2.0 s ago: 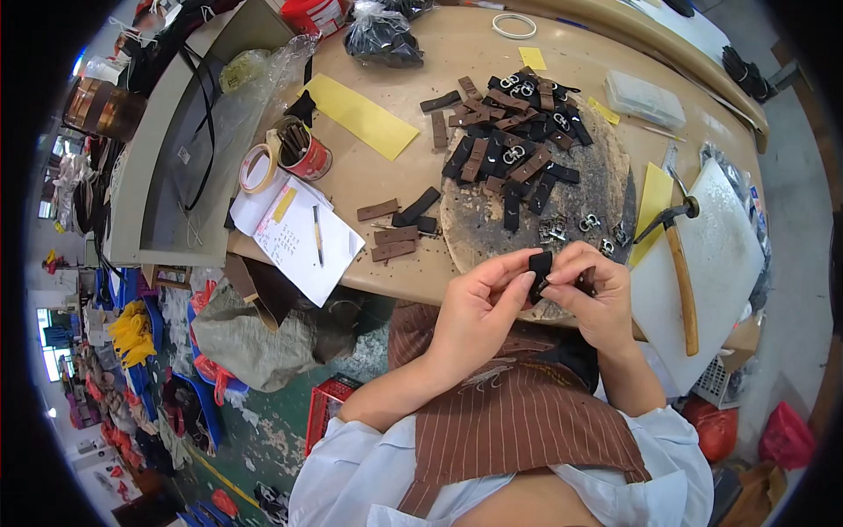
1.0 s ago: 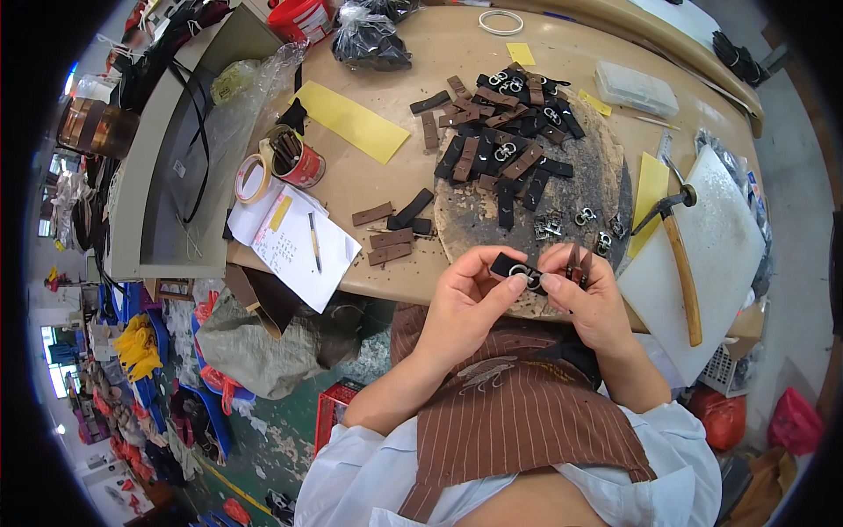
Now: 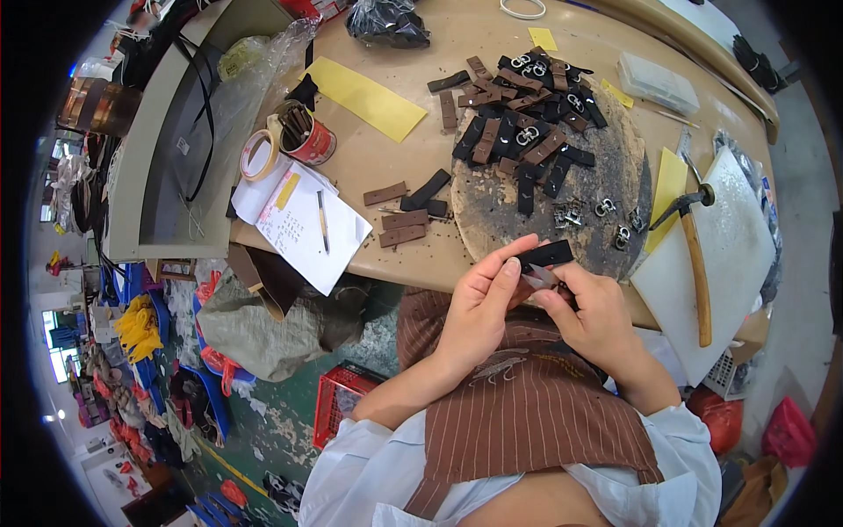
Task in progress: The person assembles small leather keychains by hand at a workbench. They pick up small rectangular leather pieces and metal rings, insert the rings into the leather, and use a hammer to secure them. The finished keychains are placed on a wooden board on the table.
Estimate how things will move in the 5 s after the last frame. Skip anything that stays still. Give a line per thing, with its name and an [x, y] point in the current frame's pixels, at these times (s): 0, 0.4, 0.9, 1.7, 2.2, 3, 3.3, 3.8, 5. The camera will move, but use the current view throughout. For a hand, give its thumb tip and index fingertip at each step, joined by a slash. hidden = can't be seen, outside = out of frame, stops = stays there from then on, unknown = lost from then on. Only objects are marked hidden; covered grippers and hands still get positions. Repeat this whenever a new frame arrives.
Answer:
thread snips: [548, 281] [541, 278] [543, 281] [566, 266] [566, 274] [580, 288] [580, 292] [592, 291] [592, 311]
black leather strip: [543, 256] [545, 255] [549, 260] [534, 249] [545, 266] [546, 279] [540, 290] [549, 255] [509, 138]
metal ring buckle: [564, 220] [564, 220] [564, 220] [564, 220] [564, 220] [564, 220] [564, 220] [564, 220] [546, 290]
left hand: [513, 263]/[535, 239] [517, 266]/[535, 240] [523, 274]/[538, 243] [507, 255]/[521, 230] [519, 280]/[532, 252] [527, 277]/[544, 263] [529, 299]/[540, 285] [528, 256]/[531, 252] [534, 290]/[531, 291]
right hand: [542, 296]/[550, 274] [540, 293]/[546, 274] [544, 296]/[551, 283] [560, 280]/[572, 269] [579, 277]/[577, 311] [555, 289]/[568, 293] [558, 295]/[572, 302] [564, 281]/[564, 280] [548, 313]/[561, 285]

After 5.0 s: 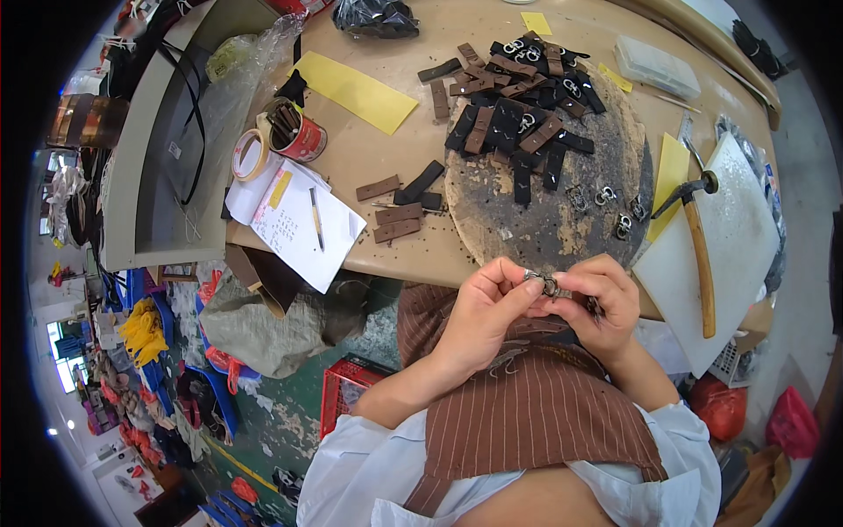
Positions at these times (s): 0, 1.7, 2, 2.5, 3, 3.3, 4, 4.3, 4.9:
thread snips: [593, 306] [622, 269] [572, 266] [630, 276] [628, 269] [612, 262] [588, 245] [606, 250] [604, 249]
black leather strip: [420, 182] [420, 182] [421, 170] [545, 234] [560, 255] [550, 252] [546, 267] [548, 248] [547, 265]
metal ring buckle: [545, 283] [571, 284] [569, 287] [564, 295] [573, 270] [558, 266] [554, 256] [552, 252] [551, 268]
left hand: [533, 283]/[529, 284] [488, 232]/[483, 206] [419, 182]/[412, 159] [535, 233]/[545, 216] [547, 263]/[546, 219] [543, 272]/[543, 228] [542, 273]/[545, 247] [536, 258]/[534, 244] [541, 275]/[541, 269]
right hand: [547, 307]/[561, 279] [577, 284]/[581, 276] [549, 266]/[559, 255] [574, 297]/[578, 281] [576, 281]/[585, 265] [562, 274]/[568, 260] [554, 274]/[558, 238] [562, 261]/[569, 241] [564, 273]/[565, 260]

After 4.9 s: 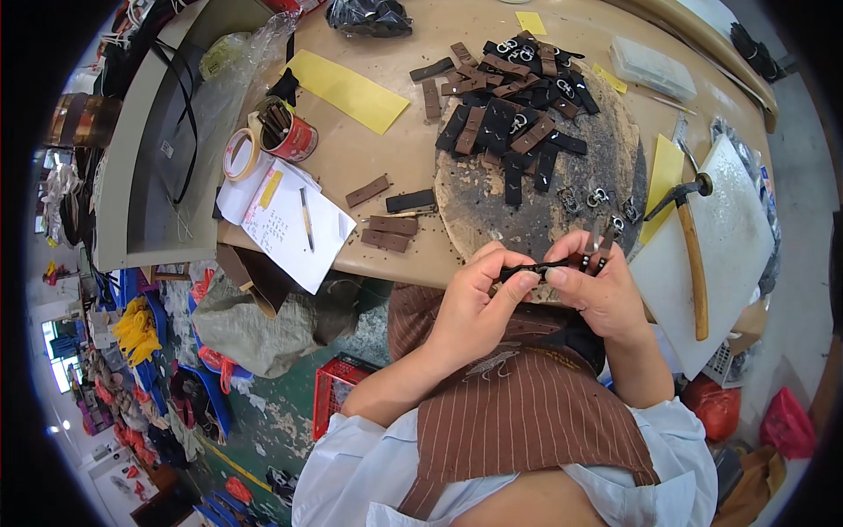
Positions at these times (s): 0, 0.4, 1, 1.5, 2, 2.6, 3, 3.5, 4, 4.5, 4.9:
thread snips: [595, 252] [607, 296] [537, 274] [545, 264] [553, 254] [568, 277] [565, 241] [568, 284] [584, 220] [584, 258] [598, 288]
black leather strip: [537, 267] [530, 279] [524, 248] [534, 257] [523, 240] [538, 259] [543, 258] [533, 275] [525, 207] [513, 142] [513, 142]
metal ring buckle: [568, 200] [568, 200] [568, 200] [568, 200] [568, 200] [568, 200] [568, 200] [568, 200] [570, 207] [544, 259] [546, 302]
left hand: [532, 277]/[532, 271] [517, 278]/[534, 253] [498, 258]/[512, 219] [507, 271]/[522, 226] [497, 251]/[505, 211] [511, 272]/[531, 242] [515, 264]/[532, 231] [517, 278]/[530, 263] [503, 177]/[502, 160] [534, 262]/[544, 251] [535, 297]/[546, 290]
right hand: [555, 275]/[556, 262] [572, 281]/[563, 262] [531, 290]/[544, 272] [531, 290]/[531, 298] [544, 267]/[562, 261] [575, 269]/[575, 304] [556, 259]/[548, 269] [550, 290]/[558, 284] [568, 222]/[567, 204] [551, 266]/[547, 251] [559, 309]/[553, 284]

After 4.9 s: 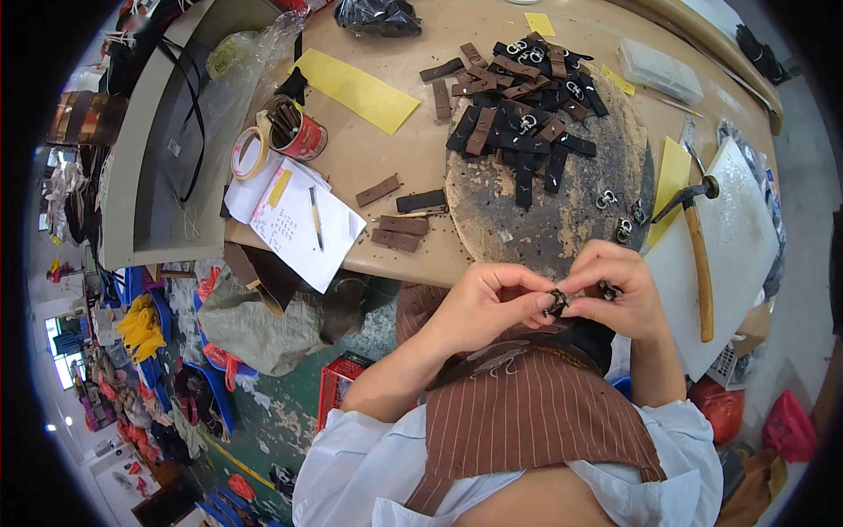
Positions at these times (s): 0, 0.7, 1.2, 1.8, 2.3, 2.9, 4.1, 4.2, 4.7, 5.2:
thread snips: [607, 290] [601, 310] [601, 277] [584, 292] [584, 252] [613, 273] [611, 270] [610, 271] [609, 271] [597, 240]
black leather strip: [421, 202] [421, 202] [421, 202] [421, 202] [429, 199] [519, 238] [557, 265] [558, 267] [559, 270] [552, 253]
metal ring buckle: [556, 303] [556, 296] [549, 287] [544, 299] hidden hidden [564, 274] [564, 275] [560, 280] [556, 254]
left hand: [545, 298]/[556, 291] [550, 294]/[558, 278] [542, 280]/[540, 233] [545, 290]/[540, 248] [434, 209]/[435, 191] [522, 229]/[524, 218] [547, 271]/[552, 245] [546, 272]/[554, 249] [547, 280]/[557, 256] [544, 268]/[533, 231]
right hand: [569, 310]/[564, 286] [565, 294]/[574, 288] [565, 292]/[563, 261] [553, 297]/[556, 285] [559, 250]/[568, 242] [579, 283]/[573, 265] [568, 281]/[572, 267] [567, 284]/[571, 269] [568, 287]/[571, 269] [568, 260]/[563, 245]

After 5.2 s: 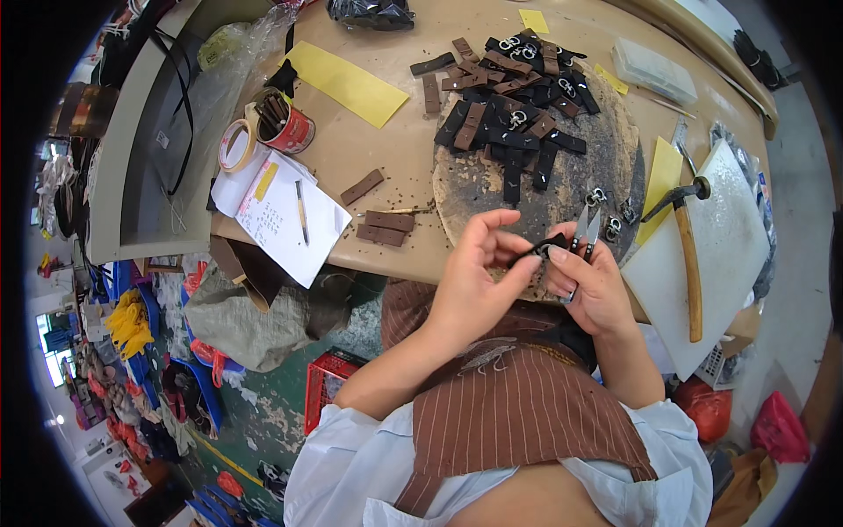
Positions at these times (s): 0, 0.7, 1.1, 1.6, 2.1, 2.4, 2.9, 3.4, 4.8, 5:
thread snips: [585, 237] [587, 243] [591, 236] [532, 264] [547, 258] [556, 254] [554, 258] [561, 243] [594, 256] [551, 285]
black leather strip: [539, 249] [540, 263] [517, 240] [530, 239] [536, 250] [528, 237] [536, 251] [539, 257] [520, 88] [520, 88]
metal ring buckle: [595, 196] [595, 196] [595, 196] [595, 196] [595, 196] [595, 196] [595, 196] [595, 196] [562, 248] [550, 253]
left hand: [530, 265]/[519, 228] [532, 271]/[536, 261] [501, 250]/[515, 224] [502, 247]/[509, 211] [507, 254]/[516, 220] [502, 245]/[510, 213] [512, 266]/[526, 231] [513, 266]/[522, 230] [534, 246]/[547, 233] [521, 264]/[537, 246]
right hand: [555, 257]/[551, 242] [555, 272]/[556, 261] [602, 257]/[588, 239] [529, 280]/[541, 265] [548, 276]/[551, 294] [550, 267]/[566, 259] [565, 263]/[571, 296] [546, 260]/[545, 271] [571, 254]/[573, 237] [540, 278]/[533, 259]

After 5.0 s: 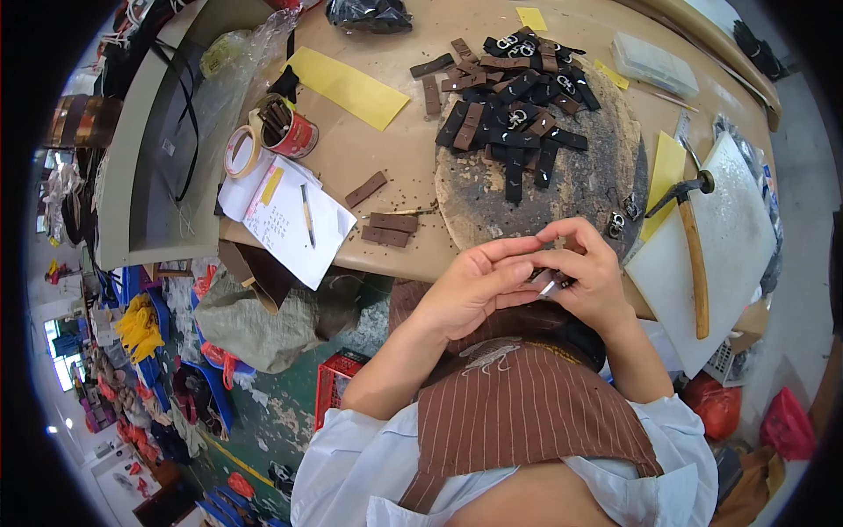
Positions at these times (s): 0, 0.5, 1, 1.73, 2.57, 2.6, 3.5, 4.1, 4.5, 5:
thread snips: [555, 282] [566, 278] [572, 276] [579, 280] [586, 288] [584, 289] [593, 259] [617, 276] [621, 263] [602, 255]
metal ring buckle: [553, 250] [523, 265] [526, 282] [535, 259] [528, 307] [527, 307] [537, 300] [545, 295] [556, 265] [542, 263]
brown leather strip: [366, 188] [366, 188] [366, 188] [366, 188] [366, 188] [366, 188] [366, 188] [483, 209] [545, 243] [535, 255]
left hand: [523, 262]/[540, 244] [516, 267]/[520, 229] [521, 285]/[512, 225] [536, 271]/[523, 222] [532, 298]/[531, 237] [531, 296]/[530, 237] [465, 230]/[463, 203] [475, 207]/[486, 193] [526, 251]/[534, 211] [526, 252]/[537, 227]
right hand: [543, 276]/[536, 256] [541, 280]/[529, 250] [542, 293]/[532, 271] [549, 262]/[557, 261] [546, 309]/[545, 298] [543, 304]/[544, 294] [546, 265]/[556, 242] [557, 292]/[569, 273] [564, 275]/[579, 262] [553, 273]/[559, 259]

